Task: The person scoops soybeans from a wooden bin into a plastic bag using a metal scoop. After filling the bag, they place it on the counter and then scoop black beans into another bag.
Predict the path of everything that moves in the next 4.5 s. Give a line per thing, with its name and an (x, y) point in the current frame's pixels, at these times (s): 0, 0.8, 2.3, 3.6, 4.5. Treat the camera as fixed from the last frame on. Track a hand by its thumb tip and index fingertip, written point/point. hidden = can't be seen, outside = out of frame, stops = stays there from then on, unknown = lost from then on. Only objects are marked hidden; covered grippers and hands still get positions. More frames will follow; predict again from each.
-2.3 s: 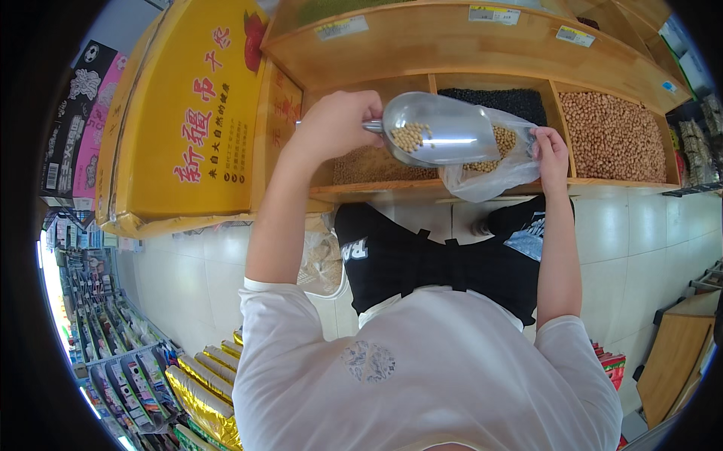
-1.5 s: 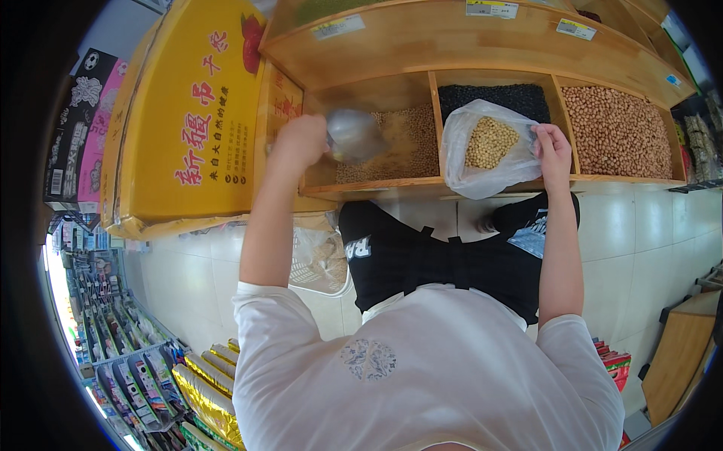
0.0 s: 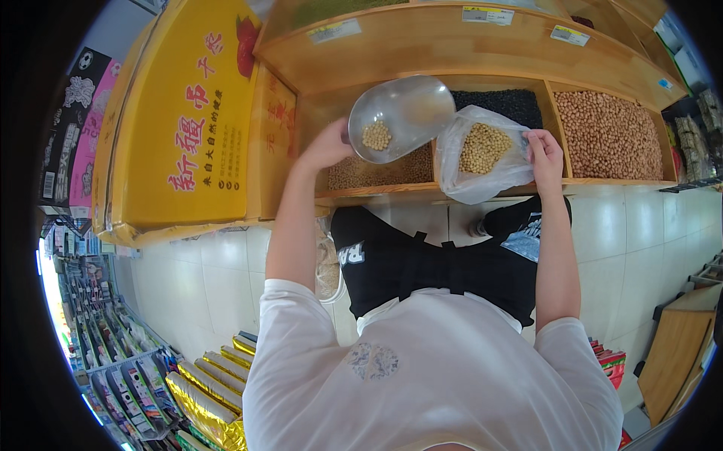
metal scoop: (395, 118) (407, 128) (386, 130) (354, 139) (385, 142)
left hand: (365, 150)/(365, 127) (358, 143)/(350, 124) (367, 160)/(360, 155) (324, 155)/(315, 140) (367, 163)/(356, 160)

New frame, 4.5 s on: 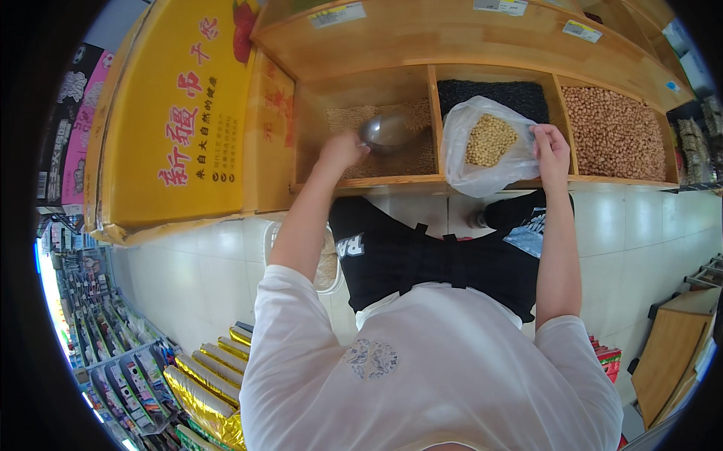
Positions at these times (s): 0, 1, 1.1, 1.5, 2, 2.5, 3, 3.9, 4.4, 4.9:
metal scoop: (386, 131) (385, 106) (386, 103) (444, 133) (424, 127) (355, 142) (386, 123) (396, 94) (448, 136) (351, 127)
left hand: (367, 152)/(356, 148) (370, 145)/(361, 134) (368, 142)/(359, 127) (385, 147)/(379, 123) (368, 138)/(362, 114) (333, 156)/(327, 143) (361, 145)/(354, 137) (365, 125)/(362, 109) (405, 142)/(401, 123) (315, 140)/(308, 122)

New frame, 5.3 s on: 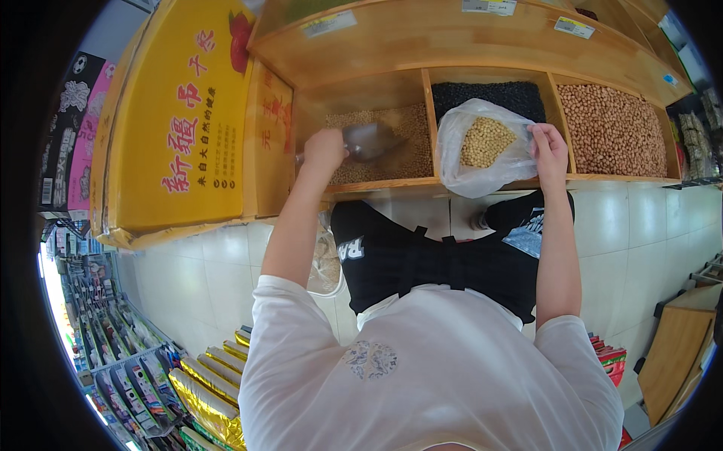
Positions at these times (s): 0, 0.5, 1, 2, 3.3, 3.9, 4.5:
metal scoop: (368, 140) (387, 127) (379, 114) (434, 127) (317, 118) (311, 116) (370, 136)
left hand: (344, 154)/(338, 142) (362, 154)/(354, 145) (366, 152)/(363, 143) (382, 133)/(378, 113) (336, 121)/(332, 120) (329, 124)/(326, 122) (343, 133)/(339, 130)

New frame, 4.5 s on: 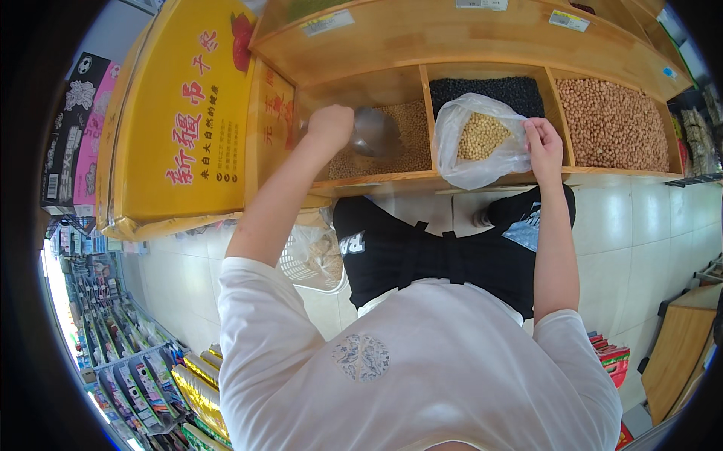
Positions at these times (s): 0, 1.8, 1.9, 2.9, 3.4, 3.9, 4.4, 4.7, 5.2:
metal scoop: (371, 132) (393, 104) (400, 103) (348, 125) (373, 139) (381, 121) (382, 110) (428, 90) (441, 129)
left hand: (344, 130)/(340, 127) (367, 135)/(362, 125) (368, 133)/(365, 122) (313, 148)/(307, 133) (348, 156)/(341, 144) (366, 155)/(358, 147) (372, 150)/(367, 137) (383, 130)/(384, 108) (401, 134)/(396, 119)

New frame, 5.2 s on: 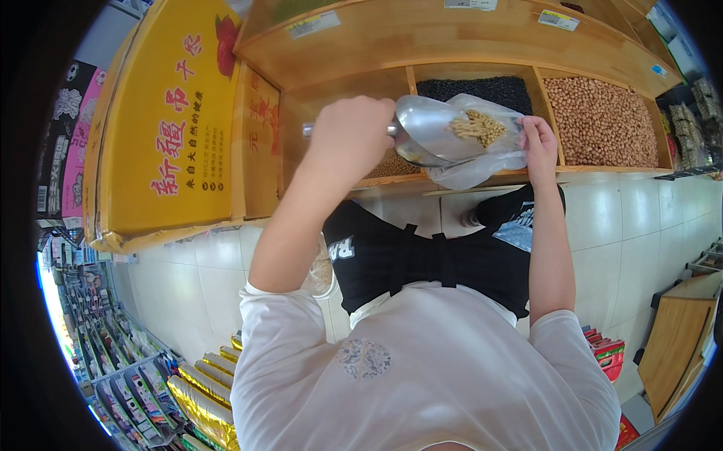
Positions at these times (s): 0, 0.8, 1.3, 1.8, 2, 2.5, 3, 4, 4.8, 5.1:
metal scoop: (429, 132) (350, 137) (372, 128) (366, 114) (372, 108) (428, 122) (338, 111) (368, 155) (370, 119) (367, 113)
left hand: (388, 138)/(383, 123) (328, 156)/(322, 144) (352, 159)/(347, 152) (354, 152)/(351, 141) (349, 137)/(345, 128) (379, 118)/(381, 102) (297, 124)/(291, 105) (341, 165)/(337, 158) (342, 151)/(337, 144) (351, 153)/(351, 138)

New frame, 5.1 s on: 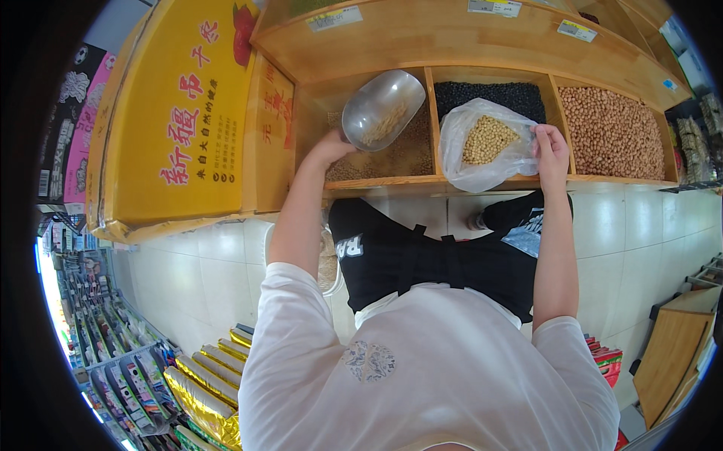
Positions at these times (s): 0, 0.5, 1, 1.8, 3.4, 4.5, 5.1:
metal scoop: (381, 112) (406, 95) (428, 125) (366, 148) (427, 102) (357, 143) (385, 126)
left hand: (363, 150)/(363, 136) (356, 121)/(358, 103) (376, 125)/(376, 106) (343, 157)/(334, 147) (369, 120)/(367, 107) (335, 157)/(327, 148) (363, 159)/(360, 151)

